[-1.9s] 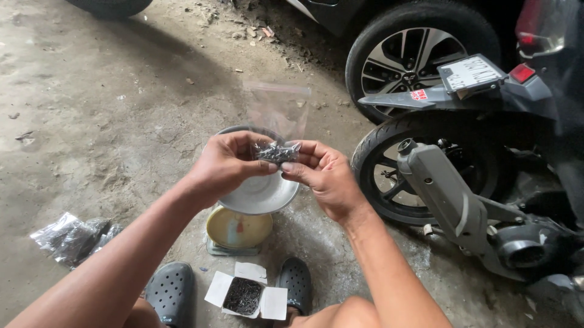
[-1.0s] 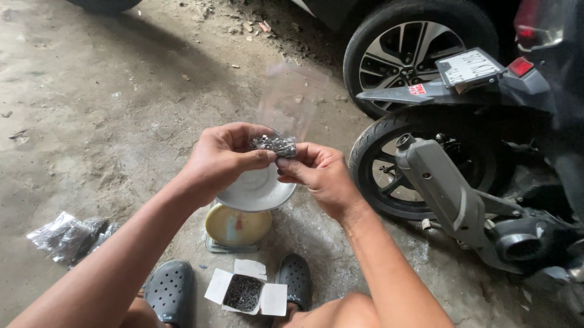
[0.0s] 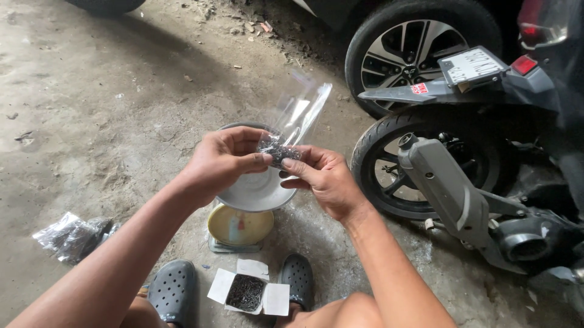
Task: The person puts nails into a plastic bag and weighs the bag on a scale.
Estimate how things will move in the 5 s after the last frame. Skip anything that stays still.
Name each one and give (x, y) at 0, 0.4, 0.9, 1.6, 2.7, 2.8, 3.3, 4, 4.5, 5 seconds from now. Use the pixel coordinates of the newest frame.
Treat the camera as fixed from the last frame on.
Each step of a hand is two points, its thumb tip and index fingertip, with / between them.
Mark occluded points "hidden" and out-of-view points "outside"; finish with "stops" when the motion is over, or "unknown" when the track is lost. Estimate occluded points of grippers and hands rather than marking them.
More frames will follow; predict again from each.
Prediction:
clear zip bag of nails: (282, 144) (277, 151) (277, 154) (284, 153) (277, 157) (278, 156) (277, 144) (279, 146) (269, 157) (272, 160)
left hand: (271, 160)/(271, 136) (265, 152)/(268, 144) (269, 166)/(272, 146) (268, 149)/(269, 142) (277, 173)/(279, 156) (274, 173)/(278, 153) (271, 164)/(271, 139) (273, 157)/(270, 140) (267, 155)/(267, 148) (267, 159)/(271, 150)
right hand: (281, 160)/(279, 150) (286, 154)/(280, 149) (276, 171)/(276, 155) (301, 147)/(292, 144) (275, 178)/(278, 153) (275, 175)/(278, 152) (277, 164)/(278, 157) (276, 163)/(276, 153) (282, 161)/(274, 154) (281, 163)/(281, 159)

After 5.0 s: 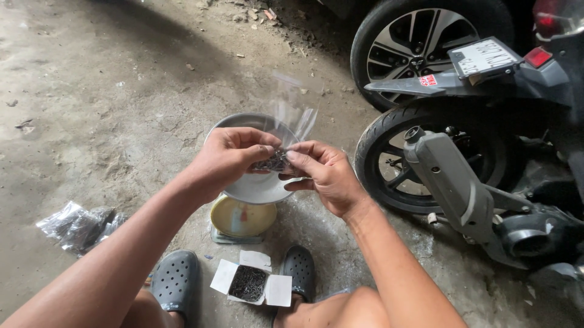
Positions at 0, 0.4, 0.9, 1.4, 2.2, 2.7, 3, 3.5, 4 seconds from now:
left hand: (273, 151)/(277, 142) (273, 144)/(276, 141) (278, 152)/(279, 144) (274, 161)/(274, 135) (273, 149)/(275, 136) (271, 146)/(276, 140) (270, 152)/(275, 142) (259, 146)/(269, 140) (272, 163)/(271, 141)
right hand: (287, 155)/(287, 151) (291, 146)/(289, 148) (288, 150)/(286, 149) (281, 161)/(280, 154) (286, 157)/(283, 152) (291, 153)/(287, 149) (292, 155)/(287, 148) (293, 156)/(286, 145) (282, 169)/(284, 143)

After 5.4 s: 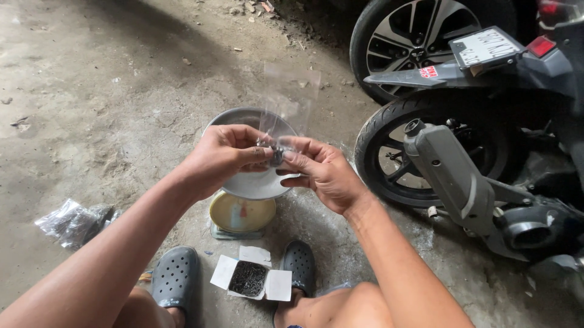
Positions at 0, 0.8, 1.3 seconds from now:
left hand: (272, 152)/(272, 142) (257, 145)/(267, 138) (262, 137)/(272, 142)

